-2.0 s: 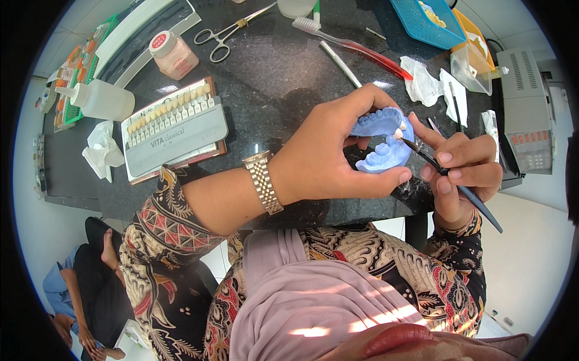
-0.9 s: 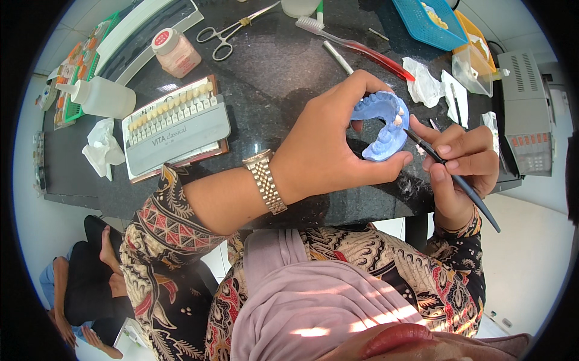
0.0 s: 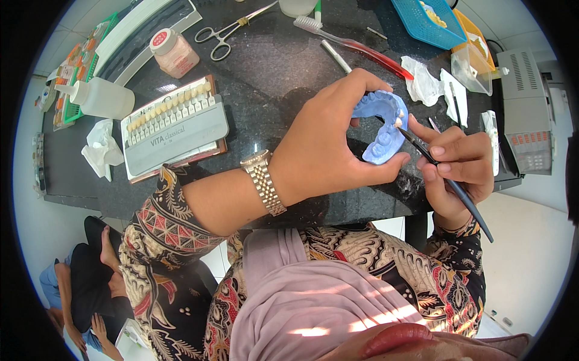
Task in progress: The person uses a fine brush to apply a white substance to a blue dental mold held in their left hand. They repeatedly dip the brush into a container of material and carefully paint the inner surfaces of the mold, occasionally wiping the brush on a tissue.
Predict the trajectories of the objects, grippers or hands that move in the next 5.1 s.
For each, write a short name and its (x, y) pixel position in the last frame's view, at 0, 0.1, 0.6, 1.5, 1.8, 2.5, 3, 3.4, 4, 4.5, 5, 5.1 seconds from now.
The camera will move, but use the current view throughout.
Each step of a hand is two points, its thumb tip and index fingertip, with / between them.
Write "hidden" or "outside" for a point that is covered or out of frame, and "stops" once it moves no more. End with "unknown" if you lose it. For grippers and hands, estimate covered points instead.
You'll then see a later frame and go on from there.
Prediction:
blue dental mold: (392, 125) (390, 123) (387, 121) (378, 112) (385, 121) (384, 114) (376, 112) (388, 125) (398, 130) (386, 118) (381, 115) (382, 114)
fine brush with dark blue-black handle: (449, 180) (447, 179) (447, 179) (474, 123) (477, 113) (463, 88) (466, 39) outside outside (464, 60) (449, 56) (447, 54)
left hand: (393, 162)/(387, 92) (392, 160)/(386, 91) (392, 160)/(385, 92) (390, 141)/(379, 98) (403, 147)/(394, 107) (379, 144)/(389, 89) (379, 146)/(379, 97) (389, 160)/(396, 107) (392, 162)/(404, 109) (388, 145)/(392, 82) (377, 144)/(385, 75) (378, 142)/(384, 74)
right hand: (418, 163)/(440, 166) (417, 161)/(440, 164) (417, 161)/(438, 164) (464, 112)/(468, 105) (472, 102)/(469, 100) (459, 72)/(452, 73) (457, 31)/(450, 26) outside outside (462, 57)/(463, 51) (451, 55)/(452, 51) (448, 54)/(449, 50)

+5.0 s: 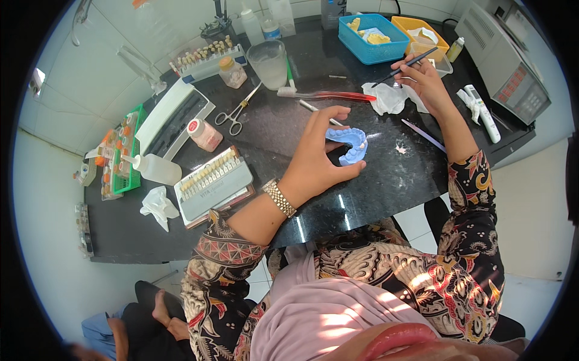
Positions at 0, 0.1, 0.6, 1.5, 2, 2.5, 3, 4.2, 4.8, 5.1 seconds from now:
blue dental mold: (355, 143) (355, 142) (356, 141) (349, 133) (342, 126) (335, 120) (334, 117) (332, 118) (336, 125) (340, 128)
fine brush with dark blue-black handle: (404, 66) (402, 65) (398, 67) (401, 65) (404, 65) (440, 116) (450, 124) (442, 123) (440, 123) (443, 103)
left hand: (361, 166)/(346, 113) (361, 164)/(346, 113) (365, 159)/(345, 108) (354, 146)/(341, 105) (343, 128)/(338, 104) (320, 112)/(339, 110) (333, 121)/(339, 111) (340, 132)/(331, 107) (347, 141)/(333, 105) (358, 157)/(329, 99)
right hand: (404, 64)/(405, 60) (401, 64)/(402, 60) (399, 65)/(402, 61) (399, 64)/(401, 60) (401, 63)/(401, 59) (437, 115)/(436, 107) (432, 128)/(440, 119) (424, 130)/(430, 121) (426, 128)/(430, 120) (442, 105)/(443, 97)

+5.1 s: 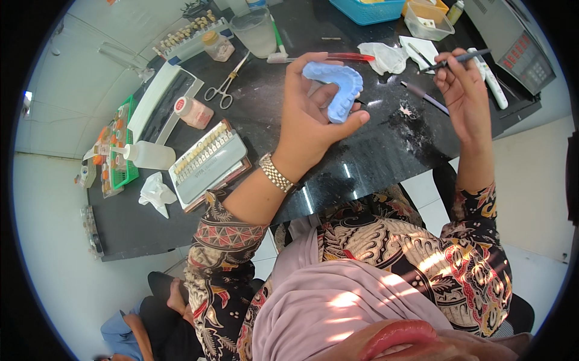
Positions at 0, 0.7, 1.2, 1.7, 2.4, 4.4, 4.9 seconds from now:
fine brush with dark blue-black handle: (455, 60) (435, 58) (434, 68) (435, 71) (437, 72) hidden (442, 49)
left hand: (366, 117)/(327, 55) (376, 131)/(325, 53) stops
right hand: (454, 62)/(454, 54) (418, 69)/(420, 57) (410, 78)/(418, 70) (410, 85)/(414, 72) (414, 83)/(420, 71) unknown

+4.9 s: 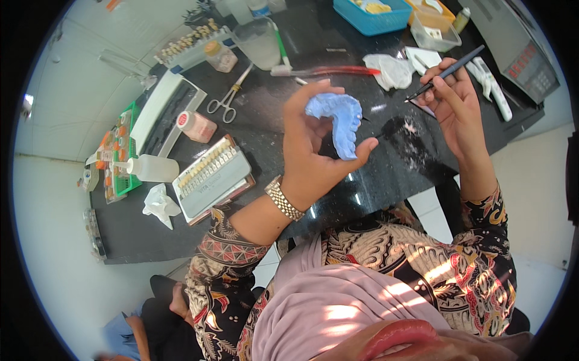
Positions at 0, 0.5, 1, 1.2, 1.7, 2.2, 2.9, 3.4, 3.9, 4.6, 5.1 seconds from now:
blue dental mold: (342, 116) (331, 112) (331, 111) (331, 112) (333, 112) (334, 111) (337, 115) stops
fine brush with dark blue-black handle: (446, 73) (413, 63) (417, 76) (418, 78) (420, 79) (423, 78) (425, 80) stops
left hand: (374, 150)/(328, 84) (372, 146)/(311, 76) (371, 142)/(311, 76) (372, 144)/(313, 77) (372, 145)/(313, 79) (369, 140)/(309, 74) (372, 142)/(317, 76) stops
right hand: (440, 80)/(439, 64) (405, 74)/(415, 44) (398, 91)/(420, 59) (399, 92)/(420, 60) (401, 93)/(423, 60) (400, 93)/(424, 62) (403, 93)/(429, 63) (402, 96)/(429, 64) stops

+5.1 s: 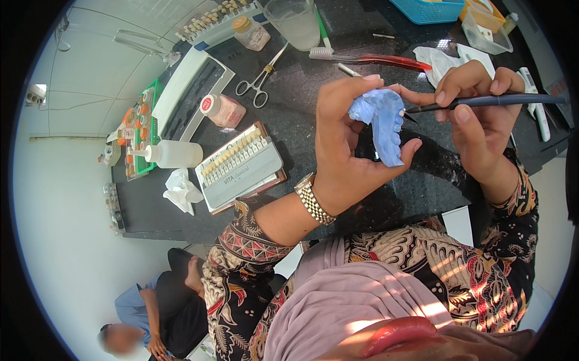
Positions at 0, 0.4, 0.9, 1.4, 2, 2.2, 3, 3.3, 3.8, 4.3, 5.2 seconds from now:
blue dental mold: (384, 119) (384, 119) (385, 119) (387, 121) (383, 106) (375, 103) (376, 92) (374, 92) (377, 103) (392, 116) (402, 120)
fine brush with dark blue-black handle: (485, 101) (484, 101) (482, 100) (489, 101) (492, 56) (490, 50) (480, 33) (482, 33) (485, 45) hidden (510, 122)
left hand: (413, 150)/(367, 74) (413, 150)/(368, 75) (411, 148)/(368, 76) (411, 149)/(372, 78) (405, 137)/(361, 62) (397, 129)/(354, 64) (395, 124)/(359, 66) (395, 121)/(359, 66) (396, 141)/(356, 67) (415, 158)/(380, 76) (424, 161)/(397, 87)
right hand: (458, 109)/(493, 83) (459, 109)/(493, 82) (453, 108)/(488, 83) (460, 110)/(493, 82) (455, 73)/(467, 54) (458, 68)/(465, 52) (449, 39)/(455, 33) (456, 40)/(462, 30) (458, 49)/(462, 36) (521, 33)/(516, 26) (497, 124)/(506, 116)

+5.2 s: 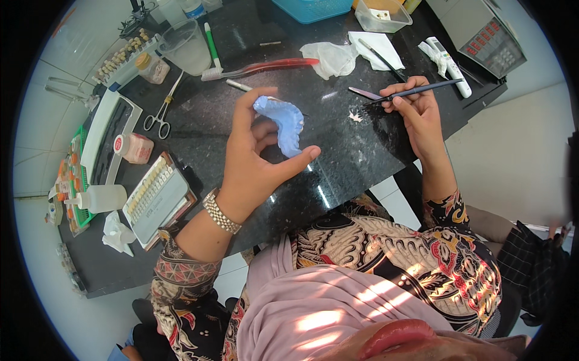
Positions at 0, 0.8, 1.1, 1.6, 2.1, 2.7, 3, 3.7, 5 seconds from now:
blue dental mold: (284, 120) (284, 117) (284, 119) (284, 114) (285, 112) (282, 110) (285, 110) (295, 111) (296, 111)
fine brush with dark blue-black handle: (413, 91) (418, 92) (417, 90) (419, 89) (420, 88) (419, 88) (440, 81) outside (398, 33)
left hand: (315, 153)/(274, 91) (316, 149)/(273, 88) (314, 147)/(271, 89) (310, 144)/(270, 86) (311, 142)/(271, 84) (310, 139)/(269, 82) (315, 139)/(272, 82) (329, 139)/(283, 80) (328, 141)/(286, 82)
right hand: (397, 97)/(407, 87) (401, 96)/(413, 87) (401, 93)/(412, 85) (404, 91)/(411, 83) (404, 90)/(412, 83) (407, 89)/(413, 82) (434, 76)/(432, 71) outside (393, 36)/(398, 30)

